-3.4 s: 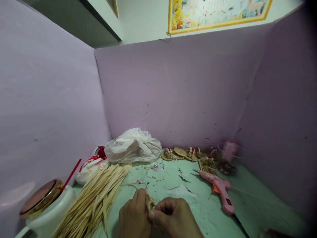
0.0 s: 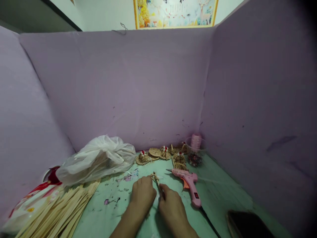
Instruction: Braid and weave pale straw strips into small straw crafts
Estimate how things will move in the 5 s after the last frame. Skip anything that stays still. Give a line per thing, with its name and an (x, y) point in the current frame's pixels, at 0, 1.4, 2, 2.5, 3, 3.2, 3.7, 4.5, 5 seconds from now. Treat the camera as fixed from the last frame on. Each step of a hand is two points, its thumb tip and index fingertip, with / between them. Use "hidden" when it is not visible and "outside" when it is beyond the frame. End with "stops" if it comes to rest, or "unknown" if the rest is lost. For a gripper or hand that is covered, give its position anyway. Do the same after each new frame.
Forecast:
braided straw piece: (157, 180) (155, 182) (152, 185) (152, 185) (153, 182) (153, 182) (154, 181) (153, 184) (153, 184)
right hand: (163, 193)/(158, 187) (176, 204)/(168, 196) (152, 184)/(151, 187) (153, 186)/(153, 189) (153, 184)/(151, 188) (154, 184)/(151, 189) (160, 187)/(158, 187) (160, 180)/(157, 184) (155, 188)/(154, 190)

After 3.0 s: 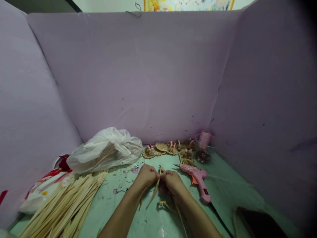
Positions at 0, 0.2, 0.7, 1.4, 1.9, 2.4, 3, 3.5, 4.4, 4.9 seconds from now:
braided straw piece: (160, 175) (161, 175) (162, 174) (161, 177) (161, 177) (164, 179) (162, 177) (161, 176) (161, 186) (161, 186)
left hand: (156, 179)/(159, 179) (158, 179)/(160, 179) (160, 182)/(160, 183) (160, 182)/(156, 181) (156, 182)/(158, 183) (163, 176)/(162, 182) (162, 184)/(161, 184) (159, 183)/(158, 184) (130, 222)/(136, 222) (152, 187)/(152, 183)
right hand: (161, 177)/(158, 181) (161, 177)/(159, 182) (168, 180)/(166, 180) (168, 174)/(165, 178) (163, 181)/(162, 183) (166, 181)/(166, 183) (169, 184)/(165, 183) (160, 186)/(162, 190) (160, 182)/(161, 189) (163, 183)/(164, 190)

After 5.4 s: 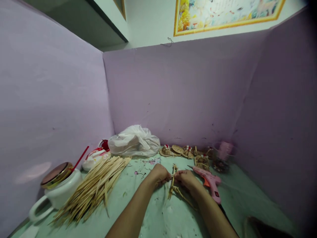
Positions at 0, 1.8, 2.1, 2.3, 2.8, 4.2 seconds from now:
braided straw piece: (173, 176) (173, 180) (173, 177) (174, 175) (176, 172) (177, 171)

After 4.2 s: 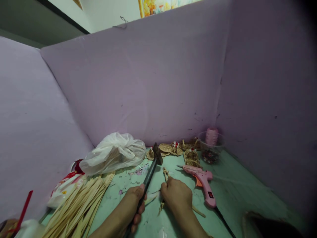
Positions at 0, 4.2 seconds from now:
braided straw piece: (166, 177) (164, 186)
black-handled hammer: (150, 176) outside
right hand: (168, 183)/(168, 186) (166, 184)/(166, 193)

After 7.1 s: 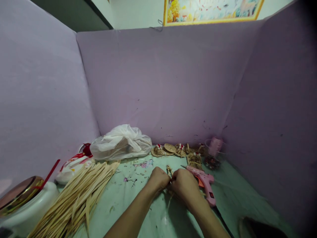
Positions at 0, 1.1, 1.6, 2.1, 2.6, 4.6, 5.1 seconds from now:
long pale straw strip: hidden hidden hidden hidden hidden (93, 188) (122, 187)
right hand: (175, 183)/(173, 183) (195, 151)/(191, 153) (204, 151)/(195, 138) (192, 166)/(185, 161) (170, 175)/(166, 177) (101, 168)/(103, 171) (128, 150)/(136, 153)

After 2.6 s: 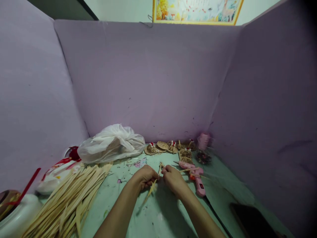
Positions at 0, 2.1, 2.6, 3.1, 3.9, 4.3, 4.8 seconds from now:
long pale straw strip: hidden (83, 195) (116, 190) (183, 199) (170, 200) (159, 204) (181, 209)
right hand: (164, 172)/(161, 175) (92, 172)/(95, 176) (121, 151)/(129, 154) (162, 167)/(160, 166) (163, 175)/(162, 172) (159, 175)/(160, 178) (162, 178)/(161, 179)

